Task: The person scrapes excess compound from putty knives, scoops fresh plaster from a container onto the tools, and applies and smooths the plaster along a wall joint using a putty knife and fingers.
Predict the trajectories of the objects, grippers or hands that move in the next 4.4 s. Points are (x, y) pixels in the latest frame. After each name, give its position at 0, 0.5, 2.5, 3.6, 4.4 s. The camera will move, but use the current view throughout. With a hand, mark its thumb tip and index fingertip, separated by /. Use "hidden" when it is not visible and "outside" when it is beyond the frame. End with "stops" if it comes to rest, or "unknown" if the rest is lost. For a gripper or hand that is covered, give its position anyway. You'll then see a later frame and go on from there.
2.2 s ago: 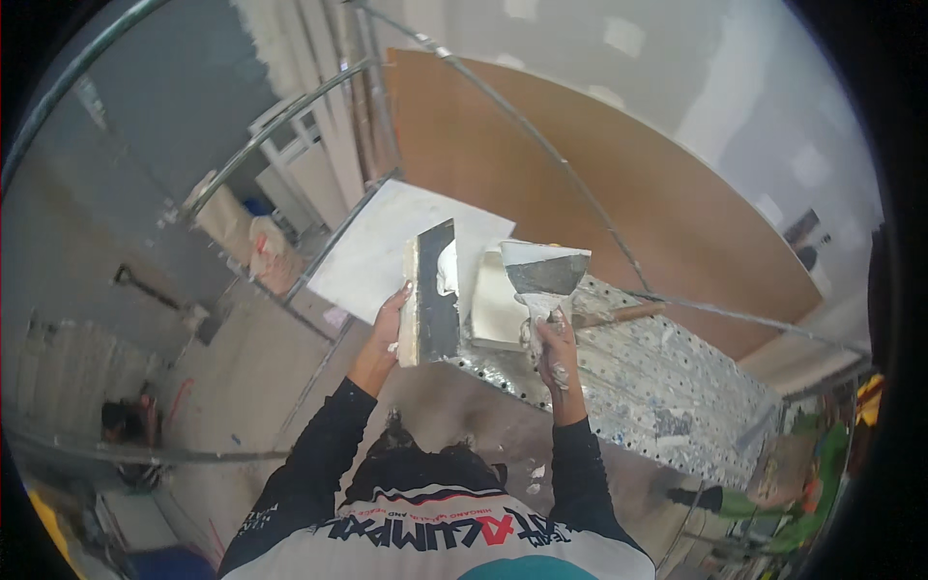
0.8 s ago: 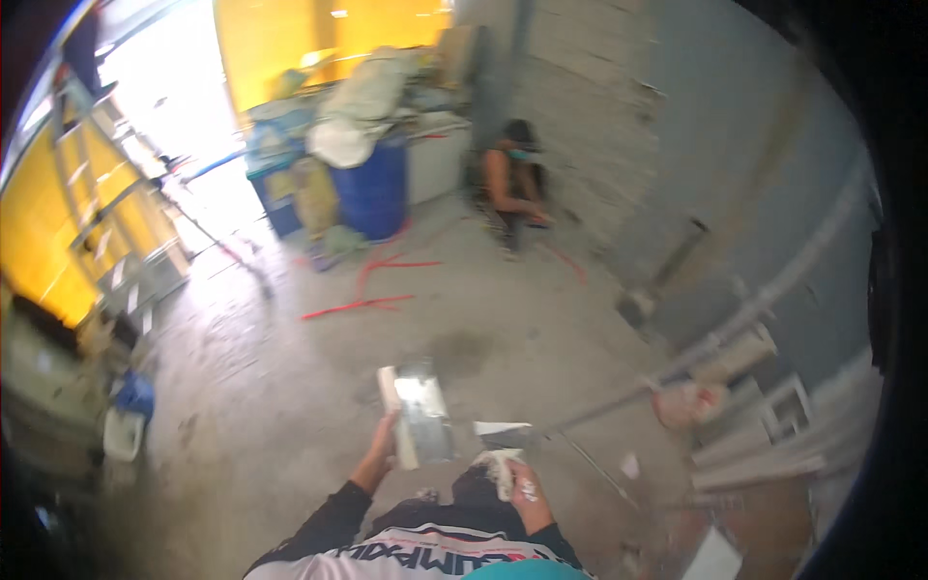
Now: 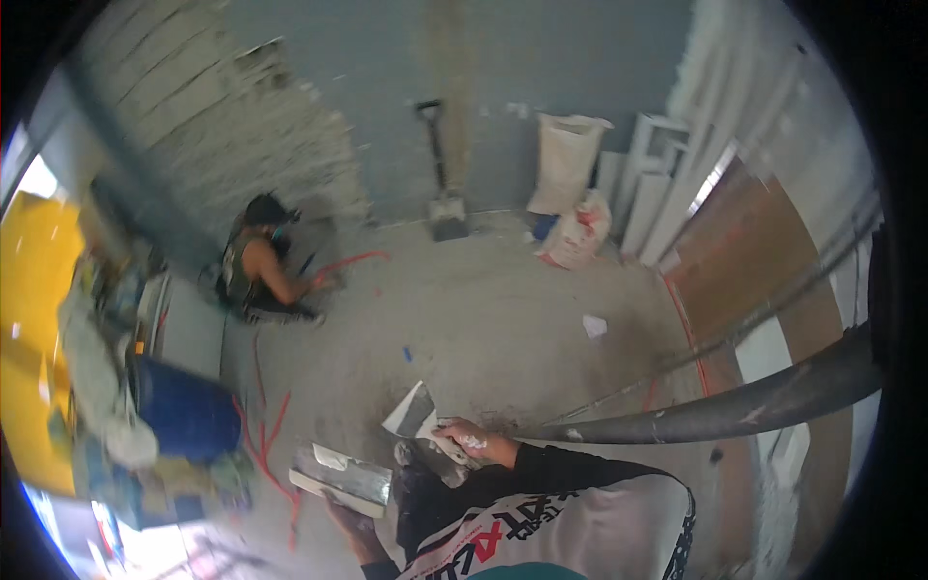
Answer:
wide rectangular plastering blade with cream grip: (342, 478) (325, 420) (382, 352) (388, 363) (342, 367)
triangular putty knife with plaster-covered handle: (419, 418) (452, 446) (743, 168) (689, 123) (599, 85)
left hand: (308, 502)/(322, 483) (304, 411)/(325, 407) (362, 351)/(389, 342) (362, 356)/(393, 343) (318, 357)/(343, 347)
right hand: (424, 448)/(419, 448) (447, 468)/(449, 461) (724, 157)/(745, 151) (672, 127)/(683, 125) (561, 85)/(567, 82)

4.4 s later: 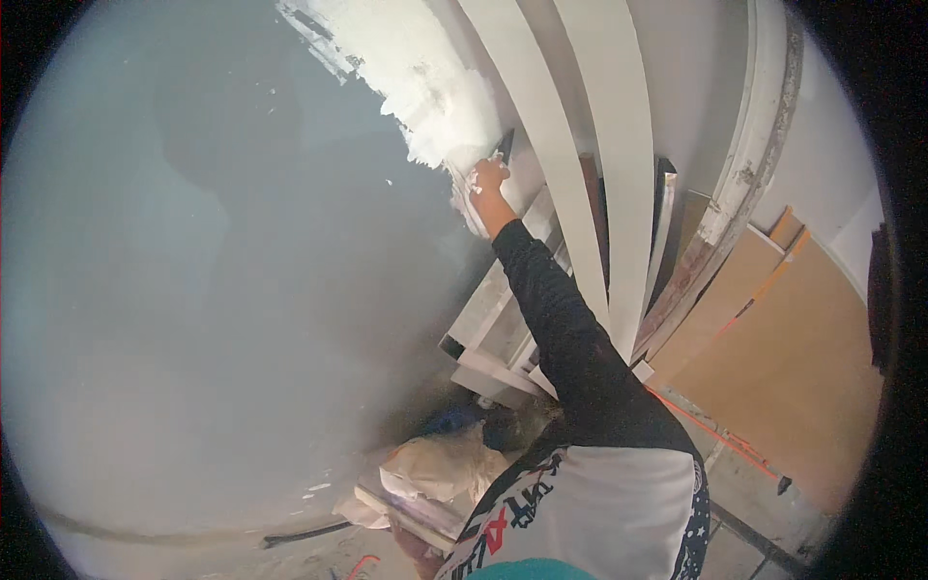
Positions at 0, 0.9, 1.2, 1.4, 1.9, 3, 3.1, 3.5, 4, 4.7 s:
wide rectangular plastering blade with cream grip: (412, 512) (453, 459) (442, 467) (440, 465) (449, 459) (438, 456) (432, 440) (419, 375) (452, 379) (424, 411)
triangular putty knife with plaster-covered handle: (500, 152) (594, 139) (549, 153) (552, 146) (584, 132) (565, 232) (557, 266) (507, 367) (505, 355) (570, 166)
left hand: (390, 512)/(406, 497) (426, 459)/(449, 441) (416, 470)/(433, 452) (416, 470)/(439, 453) (428, 469)/(447, 453) (414, 457)/(434, 438) (410, 449)/(424, 431) (398, 391)/(404, 376) (430, 389)/(429, 377) (391, 408)/(415, 391)
right hand: (469, 177)/(473, 168) (565, 161)/(577, 143) (533, 174)/(549, 151) (536, 168)/(554, 147) (555, 149)/(570, 130) (571, 267)/(576, 235) (568, 302)/(563, 279) (549, 378)/(531, 366) (542, 365)/(524, 349) (582, 195)/(577, 178)

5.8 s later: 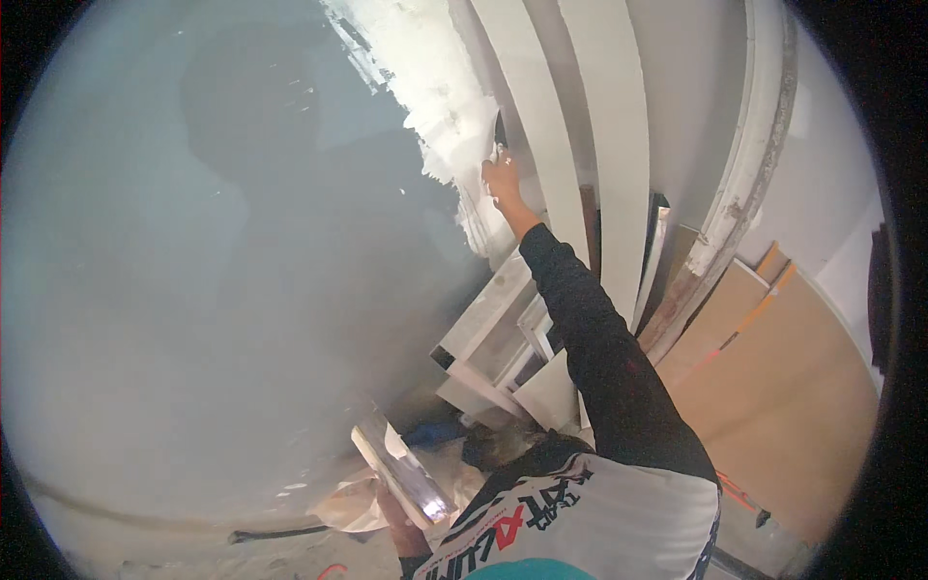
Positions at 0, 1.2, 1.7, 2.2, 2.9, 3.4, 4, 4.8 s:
wide rectangular plastering blade with cream grip: (400, 470) (410, 471) (409, 467) (414, 457) (405, 484) (403, 482) (410, 465) (415, 443)
triangular putty knife with plaster-covered handle: (499, 138) (468, 188) (506, 155) (501, 182) (493, 187) (488, 147) (482, 160) (501, 401)
left hand: (376, 474)/(395, 457) (384, 472)/(403, 456) (386, 470)/(402, 454) (389, 460)/(407, 442) (380, 490)/(394, 471) (377, 489)/(395, 472) (384, 468)/(401, 451) (379, 449)/(398, 430)
right hand: (482, 159)/(495, 149) (471, 201)/(477, 182) (489, 175)/(506, 159) (495, 206)/(508, 185) (495, 230)/(500, 198) (511, 186)/(494, 154) (502, 204)/(488, 170) (494, 405)/(468, 395)

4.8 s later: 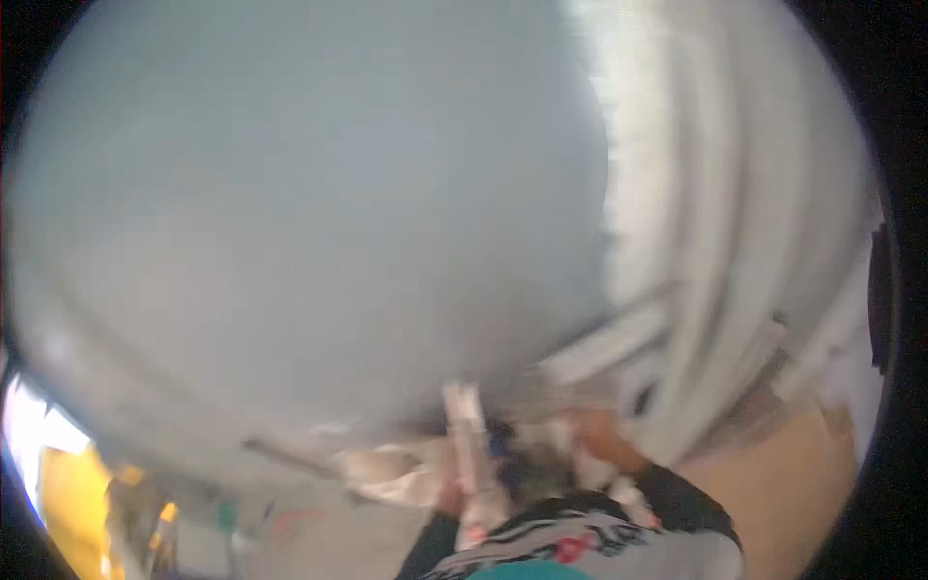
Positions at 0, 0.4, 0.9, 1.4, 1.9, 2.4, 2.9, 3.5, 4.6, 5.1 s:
wide rectangular plastering blade with cream grip: (468, 439) (438, 455) (440, 460) (466, 450) (470, 384) (504, 368) (511, 404) (505, 416) (500, 411) (504, 379)
triangular putty knife with plaster-covered handle: (566, 432) (591, 152) (613, 242) (635, 201) (586, 372) (553, 366) (640, 155) (634, 194) (633, 217) (571, 346)
left hand: (434, 430)/(458, 421) (415, 449)/(439, 440) (420, 453)/(440, 443) (443, 446)/(465, 439) (438, 392)/(446, 385) (490, 382)/(487, 376) (487, 402)/(486, 394) (478, 408)/(480, 401) (481, 400)/(492, 398) (487, 369)/(506, 369)
right hand: (558, 433)/(541, 415) (617, 202)/(604, 159) (628, 274)/(622, 240) (646, 238)/(642, 206) (604, 399)/(596, 387) (584, 389)/(571, 381) (648, 211)/(652, 180) (640, 228)/(641, 198) (646, 259)/(645, 228) (605, 379)/(588, 353)

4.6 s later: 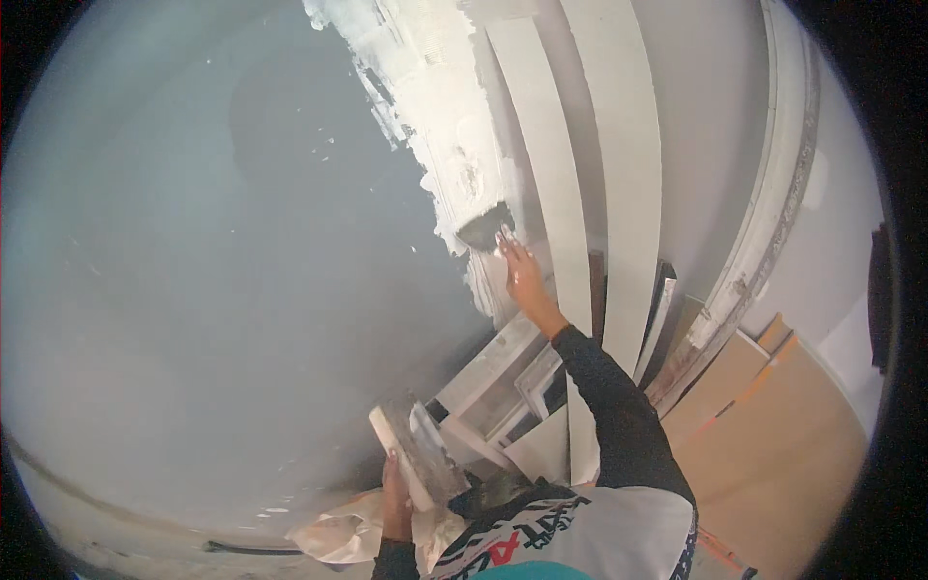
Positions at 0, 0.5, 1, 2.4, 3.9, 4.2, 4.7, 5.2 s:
wide rectangular plastering blade with cream grip: (416, 452) (408, 422) (353, 406) (398, 471) (406, 498) (399, 497) (382, 480) (374, 495)
triangular putty knife with plaster-covered handle: (490, 231) (458, 377) (454, 361) (449, 194) (485, 178) (496, 210) (400, 453) (355, 446)
left hand: (393, 448)/(405, 442) (387, 418)/(407, 412) (336, 418)/(338, 410) (387, 474)/(379, 464) (394, 498)/(394, 493) (384, 496)/(381, 489) (359, 471)/(381, 457) (379, 492)/(378, 479)
right hand: (515, 267)/(504, 238) (504, 397)/(476, 378) (494, 375)/(480, 369) (449, 226)/(464, 201) (471, 221)/(479, 194) (480, 250)/(491, 226) (456, 452)/(426, 454) (393, 484)/(378, 457)

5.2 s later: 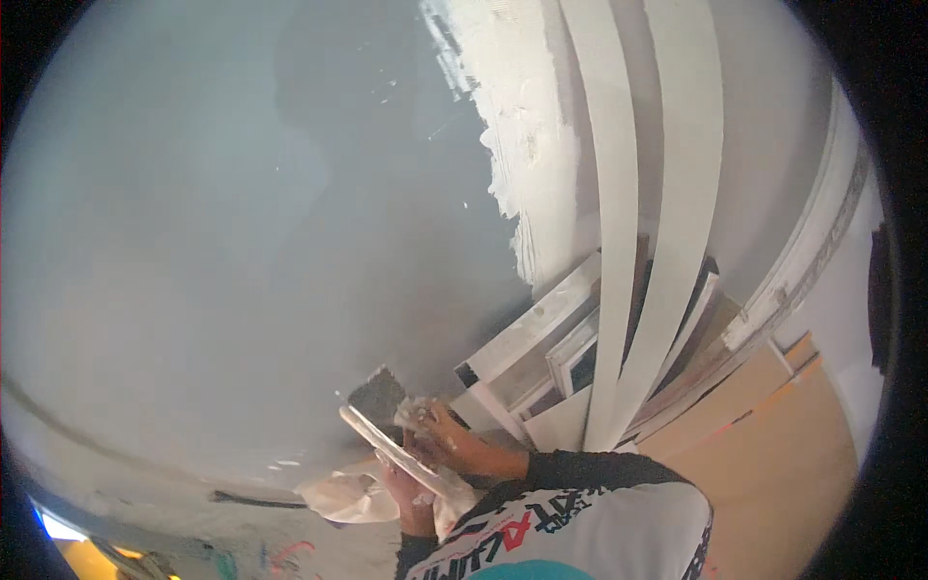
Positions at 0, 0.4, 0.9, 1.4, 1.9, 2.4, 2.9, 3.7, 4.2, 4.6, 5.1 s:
wide rectangular plastering blade with cream grip: (394, 452) (362, 450) (355, 457) (366, 463) (375, 466) (369, 469) (371, 471) (380, 467) (382, 466) (373, 478) (378, 476)
triangular putty knife with plaster-covered handle: (384, 400) (359, 409) (352, 412) (368, 420) (377, 424) (370, 431) (372, 432) (389, 430) (389, 428) (377, 439) (379, 439)
left hand: (401, 450)/(400, 437) (363, 462)/(368, 442) (383, 462)/(358, 446) (381, 465)/(379, 459) (374, 468)/(377, 460) (373, 476)/(370, 465) (375, 482)/(372, 467) (386, 478)/(380, 462) (395, 476)/(387, 460) (357, 482)/(373, 471) (368, 482)/(375, 469)
right hand: (417, 444)/(406, 413) (405, 457)/(387, 437) (477, 128)/(511, 88) (498, 144)/(530, 103) (511, 166)/(537, 122) (505, 133)/(530, 89) (506, 185)/(534, 151) (523, 188)/(544, 153) (547, 148)/(543, 134) (528, 213)/(543, 185) (519, 163)/(542, 136)

